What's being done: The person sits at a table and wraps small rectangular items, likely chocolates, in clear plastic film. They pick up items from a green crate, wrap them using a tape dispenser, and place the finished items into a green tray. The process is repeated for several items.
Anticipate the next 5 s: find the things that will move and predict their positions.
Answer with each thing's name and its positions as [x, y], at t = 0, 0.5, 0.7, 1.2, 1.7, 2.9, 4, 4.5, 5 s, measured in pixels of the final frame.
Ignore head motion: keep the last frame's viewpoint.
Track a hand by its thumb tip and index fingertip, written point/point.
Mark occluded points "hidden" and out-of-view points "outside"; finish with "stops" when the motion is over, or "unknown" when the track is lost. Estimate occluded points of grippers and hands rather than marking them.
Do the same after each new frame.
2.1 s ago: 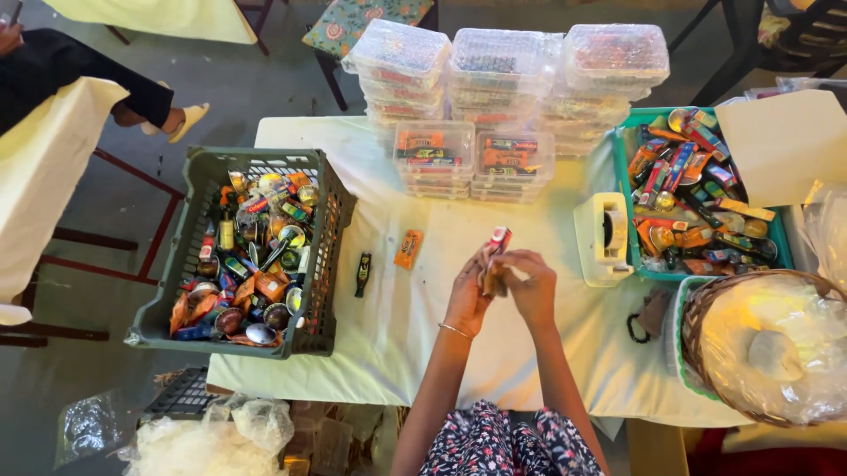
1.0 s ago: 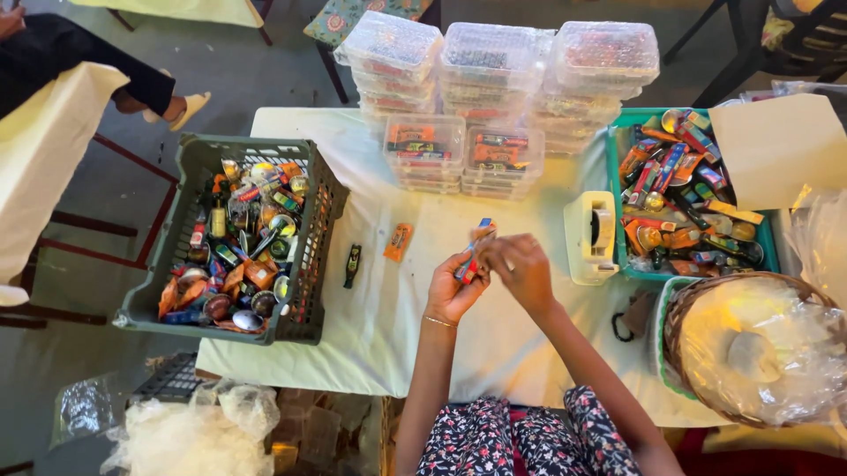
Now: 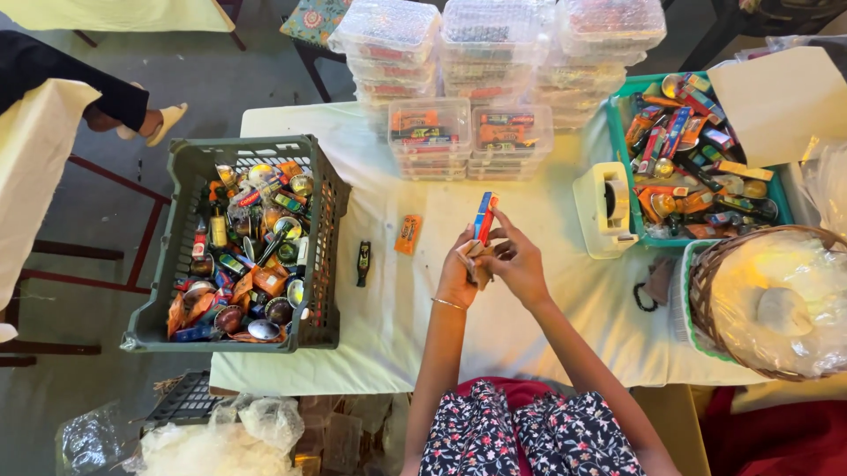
small red and blue box: [484, 219] [472, 225] [484, 227] [492, 213] [487, 231] [514, 265] [471, 258] [464, 260] [474, 262]
small brownish wiping cloth: [476, 257] [529, 229] [560, 202] [500, 234] [498, 236] [499, 241] [484, 267] [473, 270] [492, 265]
left hand: [467, 226]/[478, 235] [469, 228]/[476, 228] [485, 236]/[484, 228] [491, 234]/[493, 218] [516, 265]/[463, 204] [530, 294]/[481, 235] [458, 271]/[454, 237] [452, 270]/[458, 238] [452, 269]/[477, 244]
right hand: [475, 263]/[494, 208] [532, 239]/[536, 236] [561, 208]/[560, 194] [496, 231]/[500, 207] [497, 227]/[506, 204] [502, 241]/[493, 245] [479, 267]/[470, 250] [475, 277]/[466, 248] [485, 280]/[479, 251]

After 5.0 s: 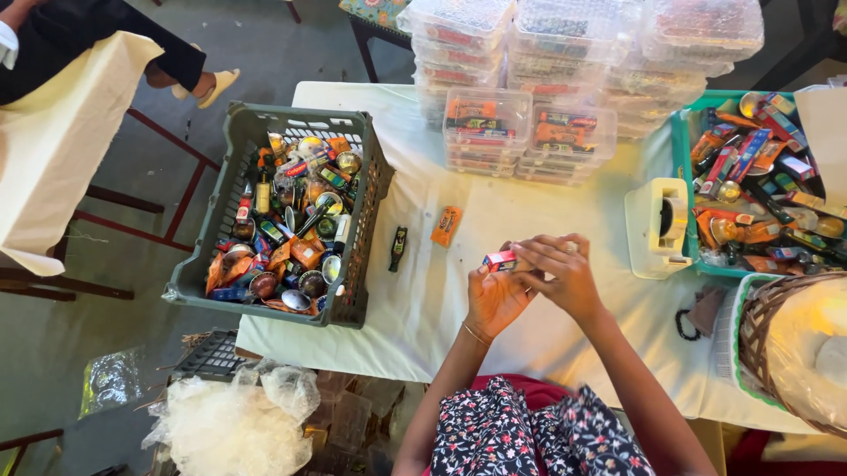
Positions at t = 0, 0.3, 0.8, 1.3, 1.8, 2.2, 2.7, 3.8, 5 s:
small red and blue box: [507, 259] [507, 256] [513, 256] [515, 261] [505, 257] [531, 264] [521, 273] stops
small brownish wiping cloth: [525, 264] [533, 262] [533, 262] [534, 262] [534, 262] [552, 239] [533, 258] [534, 269] [537, 269]
left hand: [483, 264]/[511, 242] [479, 264]/[508, 241] [487, 257]/[521, 249] [492, 264]/[525, 257] [474, 261]/[510, 247] [516, 276]/[510, 241] [515, 280]/[501, 240] [514, 286]/[510, 237] [520, 285]/[504, 242]
right hand: [516, 279]/[514, 249] [526, 265]/[531, 239] [517, 274]/[524, 250] [514, 272]/[521, 250] [526, 265]/[534, 243] [563, 239]/[556, 219] [531, 265]/[531, 248] [533, 275]/[533, 256] [536, 275]/[536, 257]

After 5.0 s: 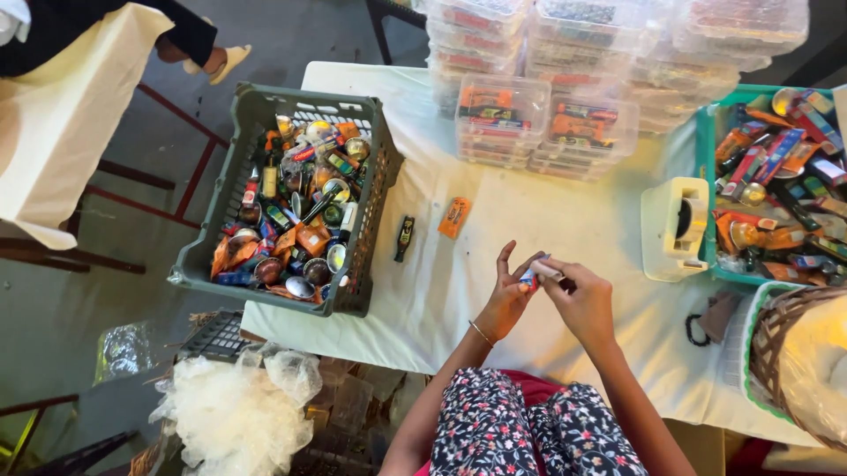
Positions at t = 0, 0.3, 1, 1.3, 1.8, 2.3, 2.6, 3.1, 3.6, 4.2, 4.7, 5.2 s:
small red and blue box: [535, 271] [518, 278] [526, 267] [537, 270] [544, 266] [539, 269] [522, 276] [532, 272] [527, 277] [540, 272] [522, 256] [516, 253]
small brownish wiping cloth: [547, 270] [540, 279] [565, 267] [525, 264] [529, 264] [530, 269] [544, 263] [567, 260] [552, 267] [528, 278] [568, 251] [525, 274]
left hand: [528, 286]/[514, 240] [535, 296]/[507, 250] [511, 280]/[508, 271] [518, 285]/[514, 272] [521, 281]/[515, 268] [516, 283]/[513, 270] [519, 282]/[514, 271] [519, 284]/[514, 274] [521, 286]/[514, 276] [519, 287]/[512, 275] [516, 265]/[517, 270] [508, 275]/[511, 280]
right hand: [545, 276]/[547, 258] [543, 282]/[540, 266] [562, 268]/[562, 256] [527, 279]/[522, 263] [532, 275]/[527, 269] [528, 281]/[524, 276] [545, 270]/[540, 265] [566, 264]/[566, 253] [551, 273]/[551, 267] [527, 286]/[522, 277] [584, 255]/[584, 249] [526, 281]/[525, 273]

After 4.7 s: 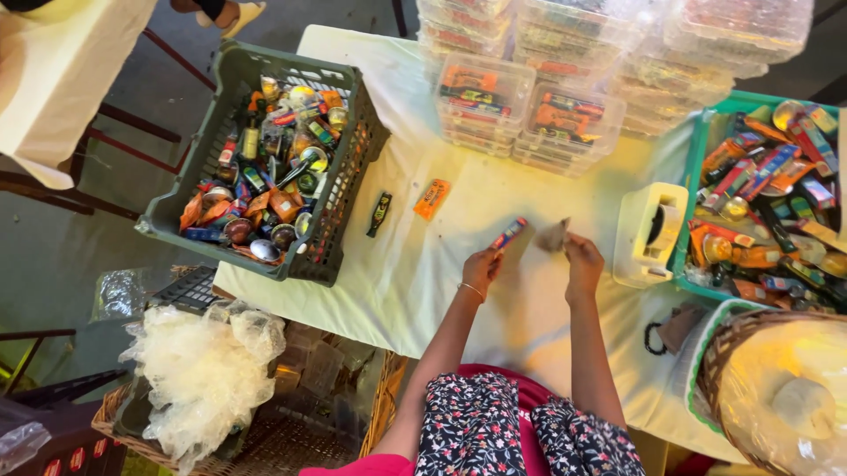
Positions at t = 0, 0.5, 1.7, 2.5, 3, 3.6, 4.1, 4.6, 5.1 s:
small brownish wiping cloth: [552, 237] [499, 254] hidden [514, 213] stops
right hand: [568, 243]/[569, 237] [499, 261]/[499, 253] [499, 257]/[496, 256] [512, 219]/[511, 220] [503, 259]/[499, 258] [513, 226]/[509, 227] [508, 247]/[503, 239] [507, 251]/[502, 249] [517, 222]/[512, 221]

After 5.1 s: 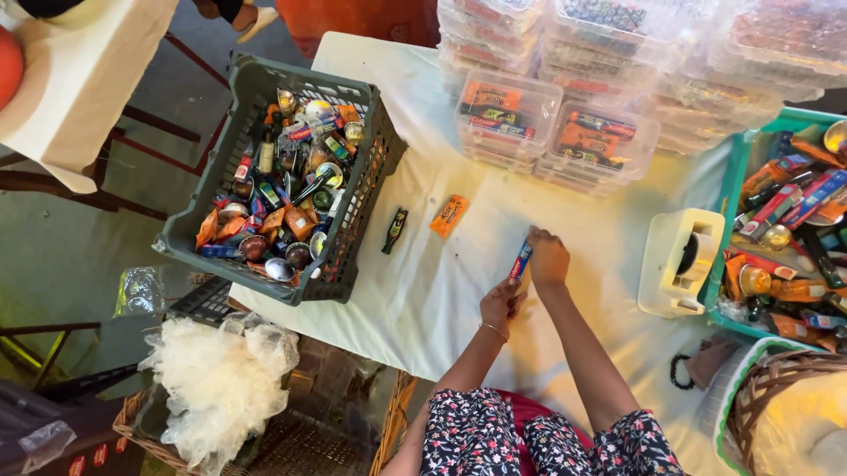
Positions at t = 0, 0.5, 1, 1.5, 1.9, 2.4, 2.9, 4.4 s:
small red and blue box: [521, 259] [523, 255] [521, 264] [520, 255] [528, 256] [536, 249] [540, 251] [602, 226]
small brownish wiping cloth: [533, 234] [520, 284] [539, 234] [522, 258] [526, 280] [544, 242] [539, 249] [574, 297]
left hand: [513, 279]/[514, 279] [509, 274]/[515, 280] [508, 275]/[511, 277] [499, 272]/[502, 280] [510, 272]/[515, 274] [515, 268]/[520, 269] [520, 270]/[520, 270] [430, 301]/[412, 282]
right hand: [534, 241]/[529, 239] [525, 289]/[518, 282] [536, 245]/[533, 241] [518, 276]/[514, 264] [536, 274]/[532, 262] [533, 251]/[531, 243] [531, 263]/[528, 248] [572, 318]/[564, 301]

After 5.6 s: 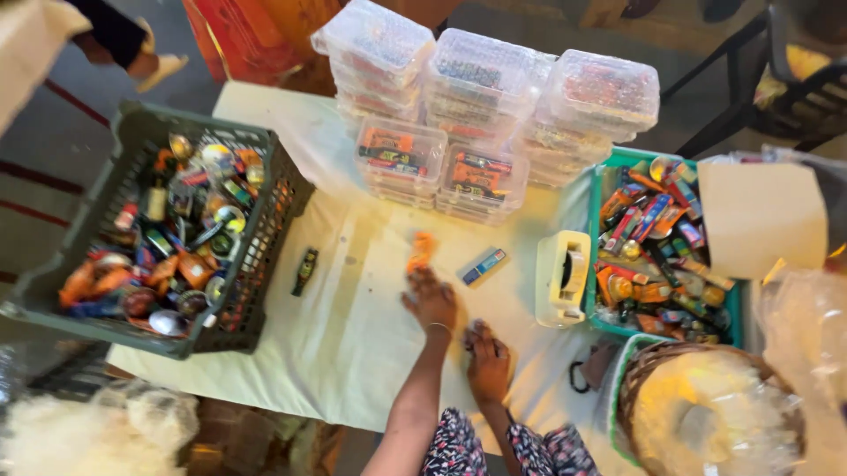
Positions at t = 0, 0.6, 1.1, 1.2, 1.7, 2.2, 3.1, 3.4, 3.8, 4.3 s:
small brownish wiping cloth: [474, 332] [475, 334] [476, 337] [479, 337] [475, 336] [406, 287] hidden hidden hidden [414, 277]
small orange packet: [421, 255] [404, 267] [404, 269] [406, 269] [406, 273] [406, 274] [389, 284] [389, 286] [396, 289] [414, 285]
left hand: [447, 287]/[425, 268] [422, 315]/[413, 289] [425, 319]/[416, 293] [426, 319]/[420, 293] [418, 323]/[409, 293] [418, 328]/[411, 307] [409, 331]/[404, 303] [403, 327]/[404, 299] [405, 327]/[406, 299] [408, 328]/[409, 304]
right hand: [478, 353]/[470, 333] [477, 353]/[471, 334] [479, 355]/[471, 334] [482, 355]/[475, 333] [475, 351]/[472, 331] [407, 310]/[402, 296] [399, 295]/[407, 269] [411, 299]/[413, 274] [415, 305]/[416, 275] [409, 314]/[404, 282]

